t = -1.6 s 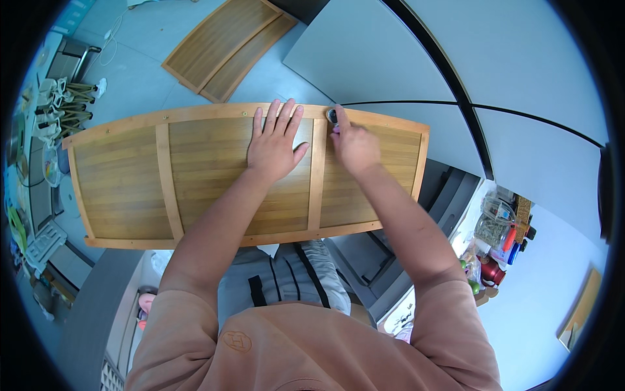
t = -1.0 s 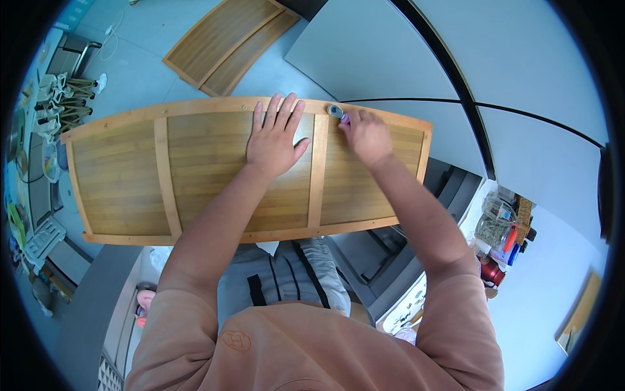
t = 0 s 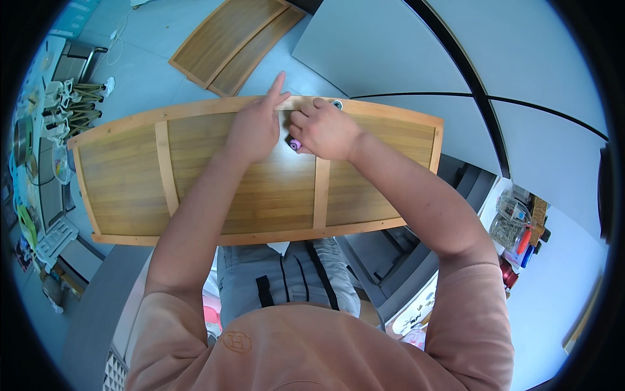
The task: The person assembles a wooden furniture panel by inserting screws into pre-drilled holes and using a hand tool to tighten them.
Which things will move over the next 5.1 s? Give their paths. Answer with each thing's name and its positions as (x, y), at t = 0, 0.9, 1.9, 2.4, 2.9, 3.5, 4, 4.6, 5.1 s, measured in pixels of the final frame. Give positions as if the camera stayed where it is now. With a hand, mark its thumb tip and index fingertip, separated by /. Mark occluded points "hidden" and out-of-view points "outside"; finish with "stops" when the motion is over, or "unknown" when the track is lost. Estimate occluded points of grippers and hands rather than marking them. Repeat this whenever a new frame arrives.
pink and black ratchet wrench: (312, 127) (338, 80) (352, 134) (365, 106) (368, 121) (368, 136) (315, 144) (282, 116) (283, 137)
left hand: (273, 114)/(283, 74) (286, 111)/(284, 94) (301, 132)/(291, 90) (308, 128)/(298, 88) (278, 124)/(264, 80) (279, 132)/(265, 90) (269, 133)/(256, 92) (265, 138)/(251, 95) unknown
right hand: (298, 142)/(303, 131) (327, 55)/(333, 57) (351, 157)/(373, 159) (356, 112)/(363, 104) (354, 118)/(372, 127) (357, 123)/(368, 113) (303, 133)/(312, 114) (278, 117)/(275, 100) (270, 115)/(284, 106)

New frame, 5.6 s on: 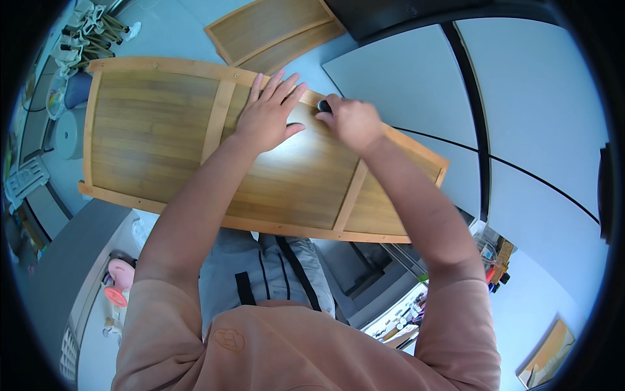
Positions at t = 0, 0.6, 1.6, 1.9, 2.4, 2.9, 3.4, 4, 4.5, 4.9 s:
pink and black ratchet wrench: (329, 110) (326, 132) (335, 88) (351, 110) (316, 127) (309, 69) (352, 103) (323, 129) (348, 81) (350, 116)
left hand: (301, 125)/(304, 87) (282, 133)/(277, 114) (278, 106)/(280, 83) (273, 113)/(277, 89) (268, 126)/(276, 104) (247, 123)/(254, 99) (250, 121)/(255, 96) (262, 132)/(266, 107) (256, 131)/(261, 106) (251, 130)/(255, 104)
right hand: (323, 117)/(331, 105) (328, 133)/(310, 124) (351, 84)/(336, 69) (369, 128)/(359, 101) (317, 168)/(292, 146) (301, 87)/(284, 62) (368, 115)/(359, 93) (322, 168)/(304, 137) (345, 84)/(333, 56) (355, 135)/(355, 111)

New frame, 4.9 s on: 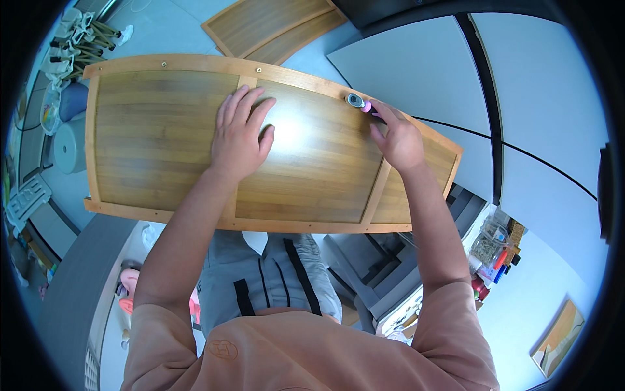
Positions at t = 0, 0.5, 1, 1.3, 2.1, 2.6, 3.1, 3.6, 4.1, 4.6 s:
pink and black ratchet wrench: (368, 108) (337, 116) (361, 80) (363, 118) (348, 84) (353, 128) (329, 62) (356, 121) (333, 131) (332, 106)
left hand: (268, 128)/(272, 100) (275, 129)/(278, 102) (270, 128)/(274, 100) (267, 129)/(271, 100) (266, 130)/(269, 100) (267, 131)/(270, 101) (265, 129)/(268, 100) (267, 129)/(270, 98) (275, 134)/(277, 104) (269, 97)/(274, 68)
right hand: (375, 127)/(373, 102) (315, 157)/(309, 127) (355, 65)/(355, 57) (370, 128)/(373, 115) (320, 56)/(320, 44) (354, 158)/(367, 148) (319, 76)/(326, 77) (356, 139)/(370, 136) (334, 142)/(336, 126) (324, 115)/(344, 105)

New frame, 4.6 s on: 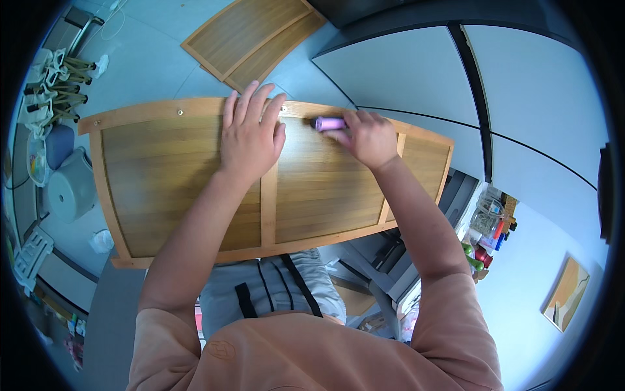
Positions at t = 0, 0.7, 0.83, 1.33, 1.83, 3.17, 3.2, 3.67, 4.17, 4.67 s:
pink and black ratchet wrench: (337, 124) (373, 98) (372, 97) (378, 105) (369, 99) (309, 118) (308, 117) (310, 116) (272, 133) (261, 79)
left hand: (279, 125)/(282, 97) (286, 121)/(278, 95) (285, 122)/(277, 95) (274, 122)/(269, 95) (249, 116)/(246, 91) unknown
right hand: (331, 134)/(348, 122) (377, 102)/(381, 80) (378, 122)/(369, 104) (367, 133)/(370, 113) (352, 125)/(345, 112) (298, 121)/(297, 105) (299, 121)/(298, 104) (305, 121)/(308, 110) (275, 118)/(291, 103) (284, 81)/(262, 67)

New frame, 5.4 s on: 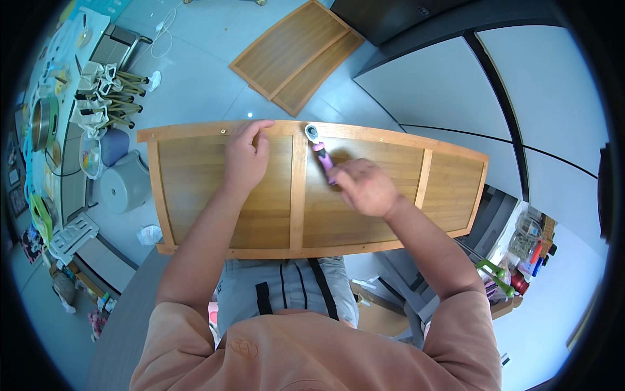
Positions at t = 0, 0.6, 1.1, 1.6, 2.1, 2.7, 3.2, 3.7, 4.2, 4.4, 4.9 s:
pink and black ratchet wrench: (321, 154) (298, 91) (340, 131) (303, 150) (323, 109) (318, 157) (325, 101) (360, 152) (321, 157) (314, 156) (312, 110)
left hand: (263, 134)/(269, 124) (241, 135)/(244, 121) (256, 138)/(261, 125) unknown
right hand: (344, 188)/(328, 171) (299, 109)/(294, 103) (365, 146)/(355, 127) (309, 179)/(286, 161) (302, 81)/(299, 70) (307, 193)/(326, 185) (311, 87)/(317, 70) (363, 173)/(377, 171) (318, 183)/(336, 182) (303, 173)/(307, 168) (282, 105)/(282, 87)

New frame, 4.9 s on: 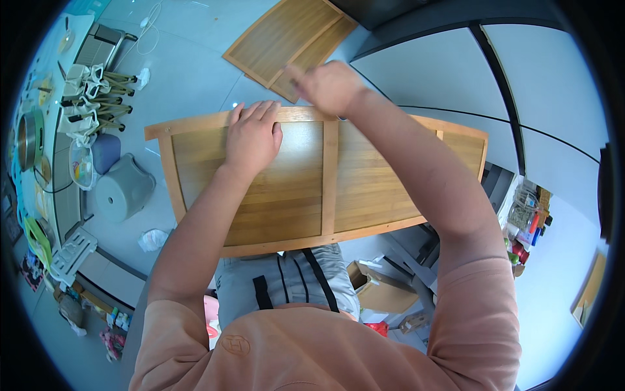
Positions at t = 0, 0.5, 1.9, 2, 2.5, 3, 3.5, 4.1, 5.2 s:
pink and black ratchet wrench: (326, 96) (358, 131) (369, 138) (359, 142) (369, 126) (370, 128) (382, 105) (382, 114) (365, 125)
left hand: (275, 126)/(277, 103) (272, 124)/(274, 103) (284, 124)/(295, 103) (283, 126)/(294, 104) (286, 130)/(299, 107) (286, 130)/(300, 109) (291, 131)/(304, 109) (286, 131)/(301, 110) (280, 128)/(295, 107)
right hand: (296, 91)/(294, 74) (366, 161)/(385, 147) (364, 144)/(381, 155) (354, 142)/(370, 164) (364, 129)/(369, 121) (359, 133)/(374, 133) (370, 124)/(367, 111) (364, 129)/(366, 115) (352, 128)/(366, 123)

